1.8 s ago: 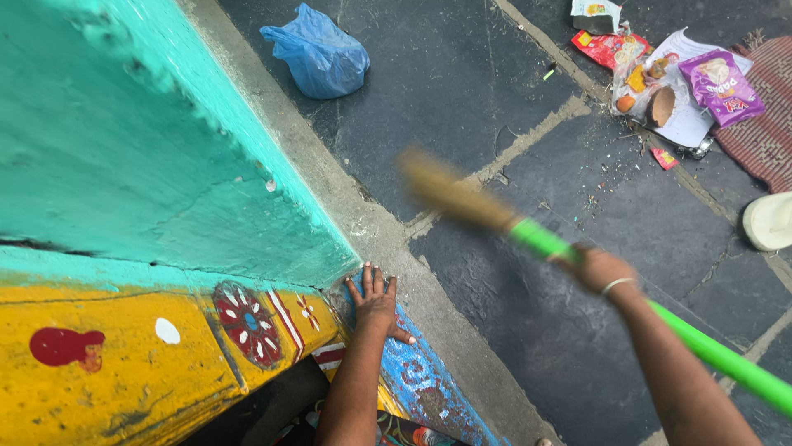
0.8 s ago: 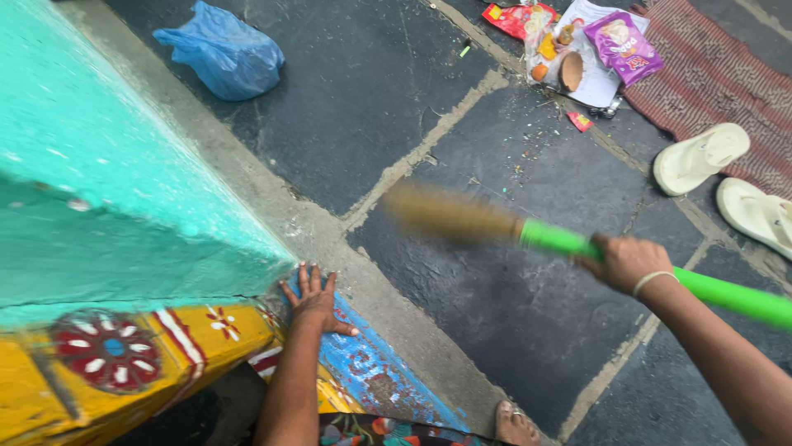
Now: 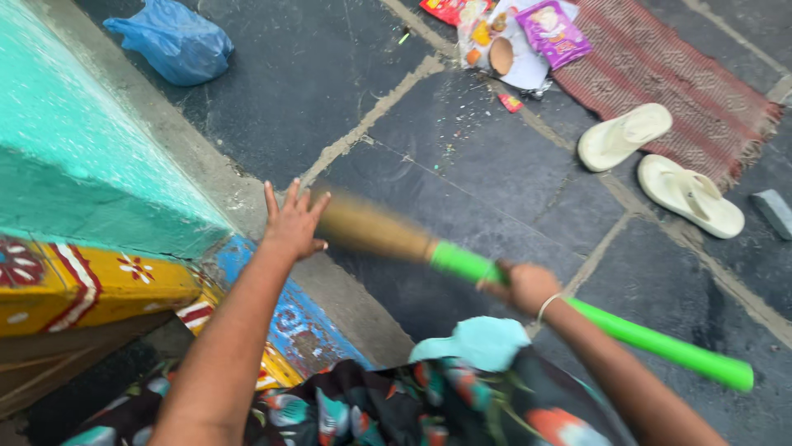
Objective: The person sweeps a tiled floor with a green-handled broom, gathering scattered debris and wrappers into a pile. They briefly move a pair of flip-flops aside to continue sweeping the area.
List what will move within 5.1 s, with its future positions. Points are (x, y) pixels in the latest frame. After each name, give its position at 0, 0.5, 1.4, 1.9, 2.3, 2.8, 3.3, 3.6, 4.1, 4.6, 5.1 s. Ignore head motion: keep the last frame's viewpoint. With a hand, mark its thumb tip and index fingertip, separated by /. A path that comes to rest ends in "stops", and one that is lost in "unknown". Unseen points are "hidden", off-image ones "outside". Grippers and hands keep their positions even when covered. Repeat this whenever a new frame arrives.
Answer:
green-handled grass broom: (507, 279) (560, 292) (542, 233) (460, 204) (399, 190) (428, 126) (459, 172) (456, 224) (377, 73) (364, 176) (398, 107)
left hand: (324, 249)/(327, 194) (362, 227)/(359, 162) (355, 99)/(360, 47) (282, 101)/(277, 64) (278, 62)/(267, 25) (283, 54)/(271, 22) (357, 84)/(340, 46) (378, 92)/(358, 50) (398, 90)/(391, 71) (382, 190)/(373, 175) (424, 111)/(401, 107)
right hand: (482, 290)/(502, 270) (530, 296)/(551, 288) (487, 231)/(513, 217) (425, 213)/(441, 198) (370, 195)/(389, 182) (415, 127)/(436, 130) (442, 172)/(465, 172) (429, 215)/(449, 207) (440, 172)/(455, 157) (521, 275)/(589, 292) (521, 275)/(590, 291)

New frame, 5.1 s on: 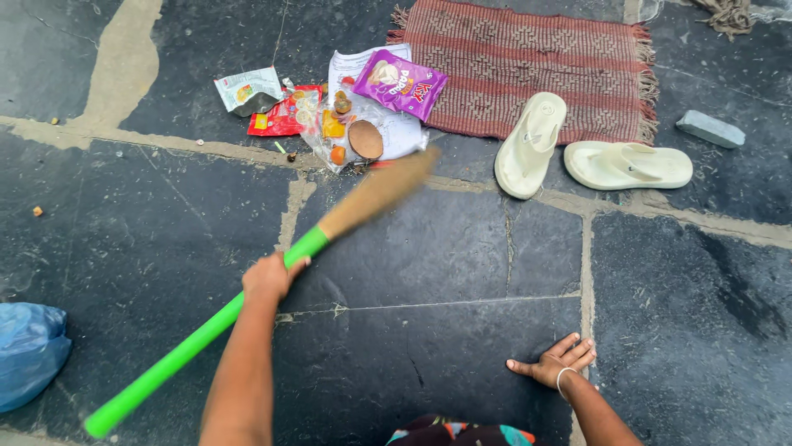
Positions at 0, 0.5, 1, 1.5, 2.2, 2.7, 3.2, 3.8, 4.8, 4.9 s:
green-handled grass broom: (278, 270) (188, 285) (242, 342) (289, 354) (421, 306) outside (770, 214) (791, 287) outside outside
left hand: (310, 259)/(283, 262) (250, 244)/(213, 256) (296, 329)/(270, 319) (336, 344)/(307, 331) (410, 299)/(407, 288) (380, 302)/(378, 288) (368, 311)/(366, 296) (376, 308)/(372, 292) (387, 316)/(384, 296) (386, 318)/(382, 298)
right hand: (508, 360)/(580, 335) (511, 356)/(583, 336) (513, 358)/(580, 330) (515, 357)/(578, 325) (418, 275)/(424, 264) (775, 322)/outside (692, 234)/(735, 217) (717, 306)/(746, 283) (753, 350)/outside (720, 371)/(758, 350)

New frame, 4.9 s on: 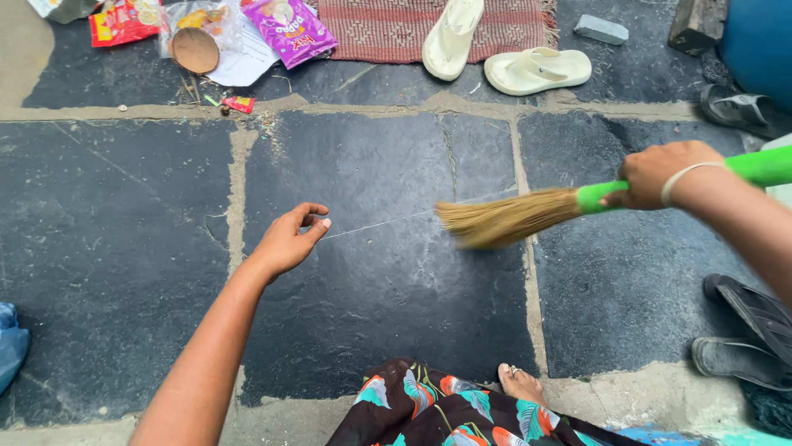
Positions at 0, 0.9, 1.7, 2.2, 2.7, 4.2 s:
green-handled grass broom: (674, 182) (472, 282) (374, 297) (331, 229) (294, 263) (339, 234)
left hand: (328, 224)/(324, 212) (230, 245)/(219, 232) (124, 268)/(109, 261) (69, 318)/(53, 315) outside (75, 318)/(66, 315)
right hand: (606, 202)/(634, 182) (436, 292)/(453, 263) (336, 310)/(355, 286) (298, 228)/(328, 221) (264, 276)/(292, 255) (308, 246)/(333, 218)

